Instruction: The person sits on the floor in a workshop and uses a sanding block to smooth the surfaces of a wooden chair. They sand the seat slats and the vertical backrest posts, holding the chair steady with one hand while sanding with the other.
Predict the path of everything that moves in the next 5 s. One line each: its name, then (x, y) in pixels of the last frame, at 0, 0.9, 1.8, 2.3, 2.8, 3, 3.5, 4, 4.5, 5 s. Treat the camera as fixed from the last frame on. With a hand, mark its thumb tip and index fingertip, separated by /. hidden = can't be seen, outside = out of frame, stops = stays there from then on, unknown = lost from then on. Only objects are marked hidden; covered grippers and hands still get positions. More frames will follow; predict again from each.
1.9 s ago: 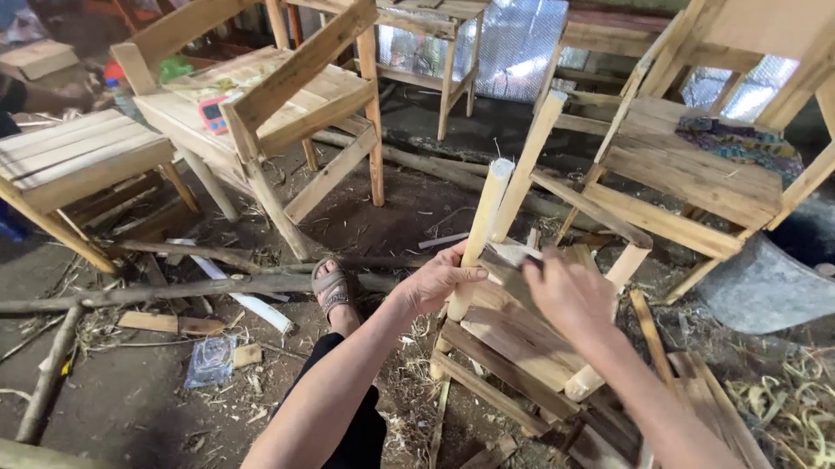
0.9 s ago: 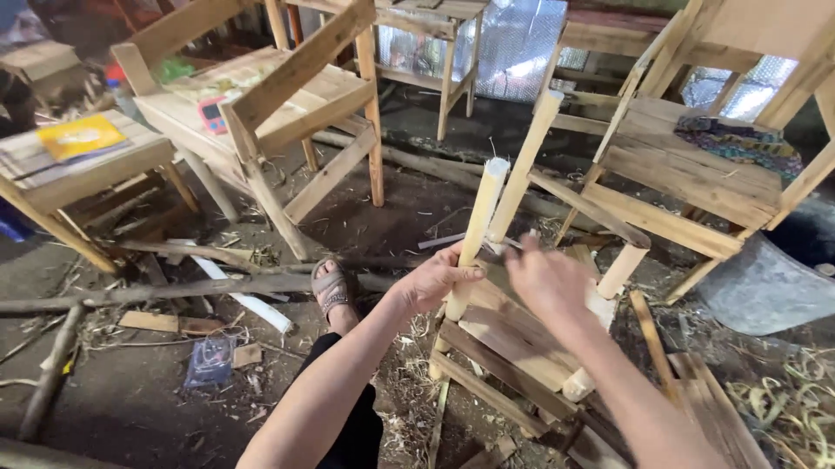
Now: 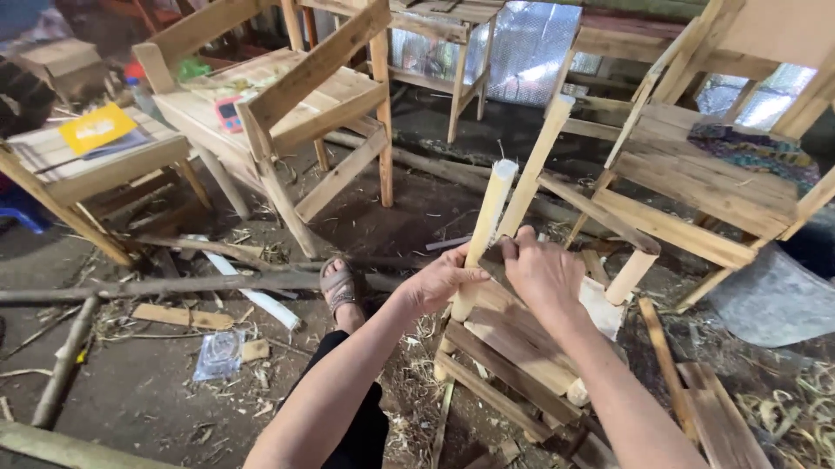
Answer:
dark sanding block: (497, 262) (505, 274) (534, 289) (539, 287) (536, 289) (497, 260) (501, 264) (575, 315) (577, 313) (585, 325)
left hand: (494, 281)/(497, 253) (494, 281)/(497, 254) (495, 279)/(497, 256) (494, 278)/(497, 253) (493, 278)/(496, 253) (489, 279)/(491, 255) (491, 278)/(495, 257) (495, 273)/(499, 252) (509, 264)/(508, 251) (503, 266)/(493, 254)
right hand: (498, 249)/(517, 256) (512, 260)/(523, 267) (532, 271)/(544, 275) (536, 271)/(549, 276) (539, 274)/(550, 285) (503, 247)/(514, 257) (512, 256)/(519, 264) (590, 301)/(597, 312) (573, 307)/(591, 310) (572, 350)/(580, 310)

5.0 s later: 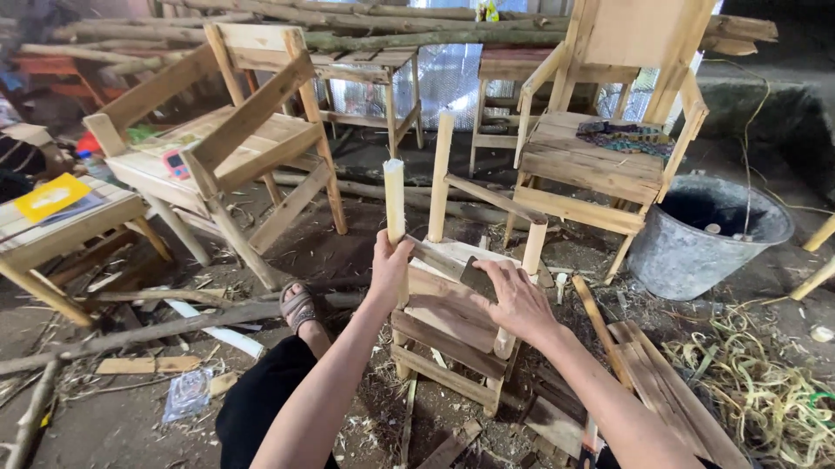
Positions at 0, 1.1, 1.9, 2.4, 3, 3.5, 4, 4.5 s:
dark sanding block: (479, 279) (498, 293) (474, 281) (453, 268) (451, 269) (452, 269) (480, 282) (472, 283)
left hand: (412, 245)/(404, 238) (414, 244)/(410, 237) (409, 241)/(410, 237) (414, 241)/(404, 226) (366, 228)/(373, 236) (363, 206)/(365, 202) (410, 235)/(410, 229) (404, 233)/(412, 231)
right hand: (471, 300)/(475, 269) (481, 311)/(481, 276) (457, 299)/(459, 264) (438, 288)/(446, 258) (436, 287)/(446, 258) (436, 287)/(445, 257) (457, 300)/(463, 269) (457, 307)/(455, 265)

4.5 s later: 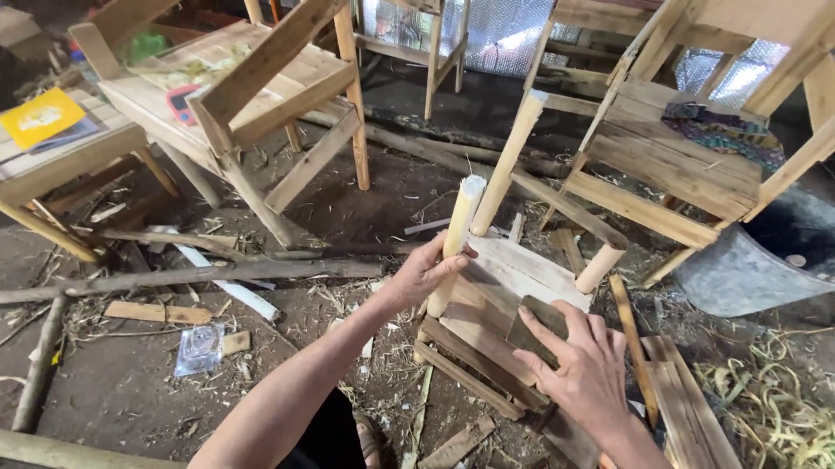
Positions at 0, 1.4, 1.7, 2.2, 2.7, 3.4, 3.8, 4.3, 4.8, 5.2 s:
dark sanding block: (536, 328) (583, 361) (538, 316) (524, 312) (504, 295) (484, 285) (479, 277) (504, 296) (510, 306) (495, 292)
left hand: (463, 258)/(470, 252) (467, 265)/(473, 254) (480, 271)/(475, 264) (474, 267)/(464, 258) (478, 261)/(467, 253) (443, 247)/(456, 221) (446, 247)/(460, 234) (454, 249)/(458, 228) (451, 248)/(469, 232) (462, 253)/(467, 248)
right hand: (512, 351)/(518, 303) (556, 378)/(562, 334) (521, 342)/(526, 307) (512, 329)/(515, 298) (487, 316)/(495, 284) (465, 311)/(479, 277) (467, 304)/(477, 273) (480, 318)/(487, 286) (484, 330)/(492, 292) (474, 320)/(485, 282)

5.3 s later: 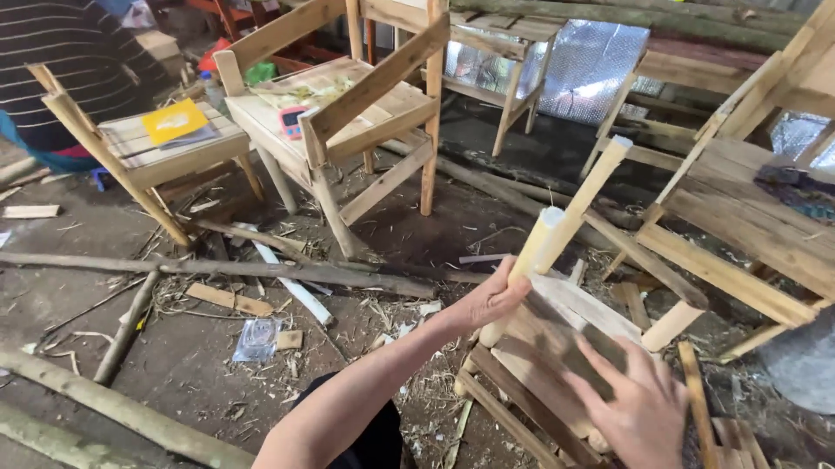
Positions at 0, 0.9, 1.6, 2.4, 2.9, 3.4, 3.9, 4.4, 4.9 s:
dark sanding block: (598, 361) (565, 328) (581, 347) (743, 404) (739, 410) (695, 412) (709, 410) (685, 418) (647, 414)
left hand: (529, 280)/(530, 281) (526, 280)/(533, 277) (523, 275)/(536, 262) (544, 300)/(547, 270) (529, 279)/(505, 256) (553, 388)/(605, 355) (568, 361)/(596, 335) (577, 339)/(579, 309) (573, 334)/(567, 318)
right hand: (563, 378)/(573, 335) (541, 351)/(554, 313) (553, 366)/(566, 330) (807, 402)/(713, 355) (812, 407)/(713, 354) (672, 423)/(669, 396) (694, 415)/(690, 383) (665, 421)/(661, 382) (621, 436)/(626, 392)

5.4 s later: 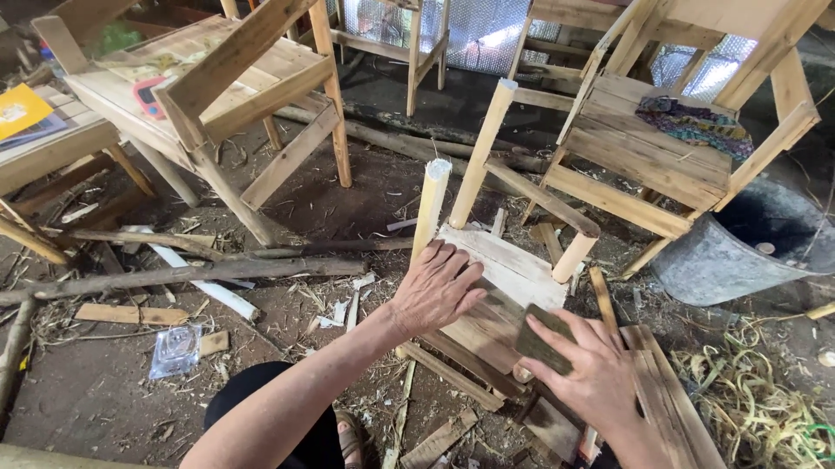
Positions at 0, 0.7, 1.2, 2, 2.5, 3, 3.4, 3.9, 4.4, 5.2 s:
dark sanding block: (547, 339) (564, 365) (586, 376) (555, 350) (520, 317) (531, 330) (529, 333) (561, 353) (554, 354) (552, 352)
right hand: (523, 367)/(528, 321) (545, 385)/(547, 343) (568, 396)/(572, 354) (532, 365)/(543, 332) (505, 340)/(515, 304) (514, 355)/(520, 314) (513, 357)/(519, 317) (537, 378)/(542, 335) (534, 373)/(541, 336) (531, 371)/(538, 335)

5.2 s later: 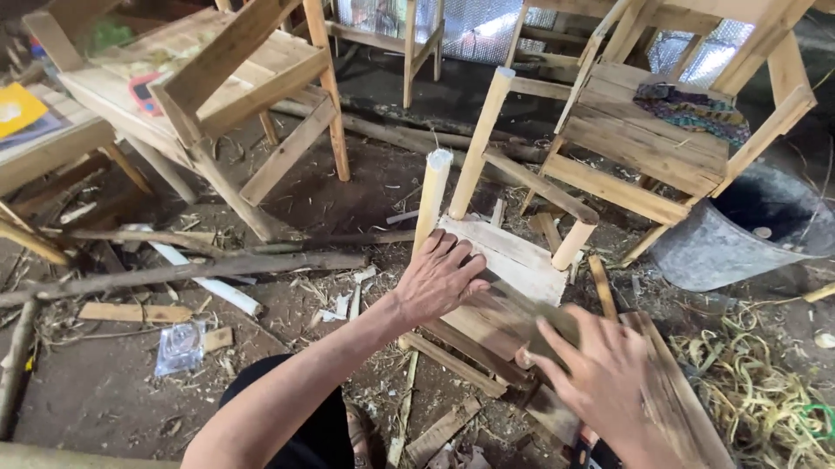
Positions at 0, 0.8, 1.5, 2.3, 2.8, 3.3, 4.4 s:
dark sanding block: (556, 336) (549, 326) (564, 340) (557, 337) (541, 312) (538, 303) (539, 305)
right hand: (536, 355)/(542, 320) (530, 347)/(538, 312) (542, 355)/(551, 319) (536, 356)/(544, 321) (523, 335)/(537, 303) stops

